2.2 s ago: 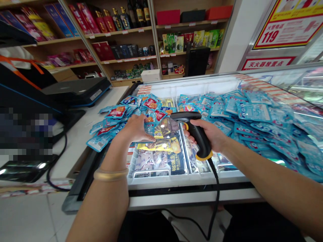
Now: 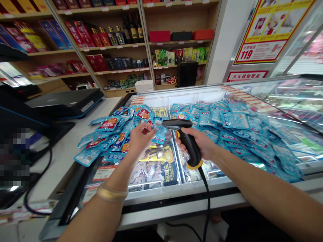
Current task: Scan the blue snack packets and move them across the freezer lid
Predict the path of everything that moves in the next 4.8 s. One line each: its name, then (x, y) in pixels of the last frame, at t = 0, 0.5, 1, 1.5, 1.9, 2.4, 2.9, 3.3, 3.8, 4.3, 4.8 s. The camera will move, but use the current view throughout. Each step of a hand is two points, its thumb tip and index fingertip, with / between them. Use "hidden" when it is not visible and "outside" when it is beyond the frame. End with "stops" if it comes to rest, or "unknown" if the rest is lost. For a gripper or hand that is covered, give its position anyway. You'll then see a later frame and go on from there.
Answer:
black and yellow barcode scanner: (189, 141) (264, 114) (275, 120) (235, 117) (189, 140) (194, 140) (195, 141) (194, 143) (205, 131) (281, 121) (270, 119)
blue snack packet: (158, 132) (199, 107) (226, 111) hidden hidden hidden hidden hidden hidden hidden hidden
blue snack packet: hidden hidden hidden hidden (150, 127) (150, 122) (154, 128) (158, 132) (166, 125) (227, 112) (225, 110)
left hand: (156, 131)/(150, 132) (196, 106)/(189, 97) (233, 118)/(223, 106) (174, 114)/(168, 103) (143, 139)/(143, 124) (150, 120)/(152, 121) (152, 121)/(156, 127) (159, 125)/(157, 139) (170, 123)/(170, 124) (237, 120)/(228, 105) (240, 120)/(230, 105)
right hand: (180, 130)/(177, 136) (260, 98)/(252, 103) (273, 107)/(265, 110) (230, 102)/(224, 108) (181, 129)/(178, 134) (188, 128)/(183, 134) (188, 130)/(182, 134) (187, 131)/(181, 137) (199, 117)/(193, 123) (279, 107)/(271, 110) (271, 106)/(262, 110)

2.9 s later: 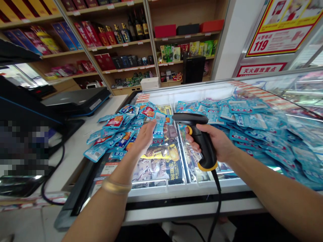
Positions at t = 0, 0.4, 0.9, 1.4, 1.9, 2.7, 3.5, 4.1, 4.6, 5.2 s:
black and yellow barcode scanner: (202, 139) (201, 141) (213, 129) (306, 118) (291, 116) (195, 138) (198, 142) (238, 121) (276, 124) (271, 114)
blue snack packet: (159, 125) (163, 129) (172, 122) (238, 108) (236, 106) hidden hidden hidden hidden hidden
blue snack packet: hidden hidden hidden (158, 133) (158, 133) hidden (163, 128) (186, 122) (217, 125) hidden
left hand: (157, 118)/(161, 124) (164, 122)/(162, 136) (176, 120)/(175, 121) (250, 118)/(239, 100) (254, 117)/(242, 100) (164, 137)/(147, 134) (164, 129)/(159, 131) (185, 124)/(182, 117) (216, 132)/(215, 117) (180, 118)/(176, 107)
right hand: (195, 127)/(188, 132) (194, 128)/(187, 135) (207, 114)/(200, 120) (304, 103)/(293, 106) (293, 101)/(281, 106) (186, 125)/(184, 130) (189, 129)/(185, 137) (234, 105)/(224, 112) (276, 110)/(266, 113) (271, 100)/(259, 104)

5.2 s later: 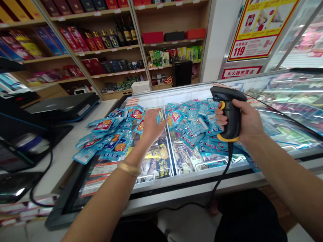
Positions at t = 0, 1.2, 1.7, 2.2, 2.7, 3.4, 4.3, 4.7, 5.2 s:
black and yellow barcode scanner: (231, 112) (179, 136) (178, 140) (199, 121) (252, 116) (198, 120) (179, 135) stops
blue snack packet: (141, 127) (148, 124) (147, 124) (158, 119) (209, 108) hidden hidden hidden hidden
blue snack packet: (155, 119) (155, 119) (155, 119) (155, 119) (155, 119) (154, 116) (150, 122) (149, 126) (152, 126)
left hand: (165, 119)/(162, 110) (145, 122)/(146, 121) (147, 121)/(145, 123) (159, 116)/(158, 113) (216, 114)/(213, 102) (159, 118)/(156, 111) (149, 126)/(150, 125) (152, 128)/(155, 125) (154, 129)/(155, 130)
right hand: (229, 101)/(222, 105) (172, 126)/(169, 132) (168, 130)/(169, 137) (193, 108)/(189, 114) (250, 103)/(245, 108) (192, 108)/(189, 112) (173, 126)/(169, 130) (172, 127)/(170, 131) (170, 127)/(170, 133)

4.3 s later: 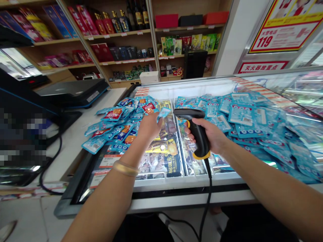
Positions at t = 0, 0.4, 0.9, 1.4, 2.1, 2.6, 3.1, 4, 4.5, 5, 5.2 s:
black and yellow barcode scanner: (198, 132) (198, 133) (197, 133) (247, 116) (292, 120) (199, 128) (186, 138) (189, 138) (190, 136) (193, 134) (193, 135)
blue snack packet: (164, 114) (163, 119) (166, 119) (197, 104) (247, 104) hidden hidden hidden hidden hidden hidden
blue snack packet with red label: hidden hidden hidden hidden hidden hidden (101, 113) (103, 106) (105, 101) (151, 119) (154, 118)
heap of blue snack packets: (116, 124) (116, 124) (116, 124) (116, 124) (116, 124) (122, 125) (131, 126) (130, 123) stops
left hand: (161, 119)/(161, 118) (165, 121)/(167, 117) (166, 123)/(167, 123) (193, 107)/(188, 95) (250, 114)/(241, 99) (118, 115)/(106, 107) (129, 126)/(119, 120) unknown
right hand: (191, 121)/(186, 125) (191, 121)/(187, 127) (189, 121)/(187, 128) (242, 100)/(233, 105) (293, 103)/(283, 109) (191, 114)/(189, 120) (178, 126)/(175, 132) (182, 126)/(178, 130) (183, 125)/(179, 130) (185, 122)/(181, 128) (185, 123)/(180, 129)

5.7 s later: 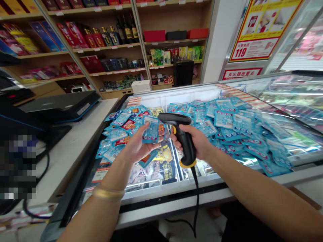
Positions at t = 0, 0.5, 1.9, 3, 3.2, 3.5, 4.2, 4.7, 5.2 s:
black and yellow barcode scanner: (184, 138) (270, 122) (236, 119) (194, 137) (195, 136) (195, 137) (197, 136) (290, 124) (285, 130)
blue snack packet with red label: (150, 129) (221, 111) hidden hidden hidden hidden hidden hidden hidden
blue snack packet with red label: (158, 131) (158, 131) (158, 131) (161, 130) (155, 119) (158, 126) (162, 124) (238, 111) (244, 122)
left hand: (151, 121)/(159, 127) (220, 103)/(217, 110) (195, 139)/(189, 120) (164, 135)/(160, 123) (155, 123)/(158, 116) (164, 126)/(165, 123) (168, 124)/(166, 124) (235, 114)/(230, 100) (243, 125)/(240, 114)
right hand: (177, 126)/(174, 133) (269, 107)/(258, 112) (235, 108)/(230, 112) (187, 126)/(184, 131) (189, 125)/(185, 130) (189, 126)/(186, 131) (192, 124)/(187, 129) (288, 111)/(276, 114) (286, 117)/(275, 120)

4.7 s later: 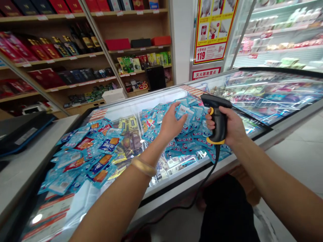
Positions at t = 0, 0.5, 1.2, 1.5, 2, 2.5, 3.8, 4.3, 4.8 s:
black and yellow barcode scanner: (219, 119) (221, 124) (164, 129) (144, 146) (144, 149) (143, 152) (207, 122) (205, 119) (145, 141)
blue snack packet with red label: (184, 114) (193, 122) hidden hidden hidden hidden hidden hidden hidden
blue snack packet: (108, 145) (108, 145) (112, 145) (113, 144) (108, 144) (113, 145) (181, 122) hidden hidden
left hand: (185, 116)/(180, 104) (195, 124)/(193, 114) (116, 141)/(110, 133) (120, 148)/(111, 141) (116, 144)/(117, 141) (125, 145)/(125, 146) (190, 130)/(185, 117) (182, 129)/(176, 115) (114, 149)/(106, 138)
right hand: (215, 109)/(210, 112) (219, 113)/(214, 116) (158, 118)/(156, 123) (136, 136)/(135, 141) (135, 140)/(135, 145) (133, 143)/(134, 149) (202, 111)/(199, 115) (202, 108)/(200, 112) (137, 131)/(138, 137)

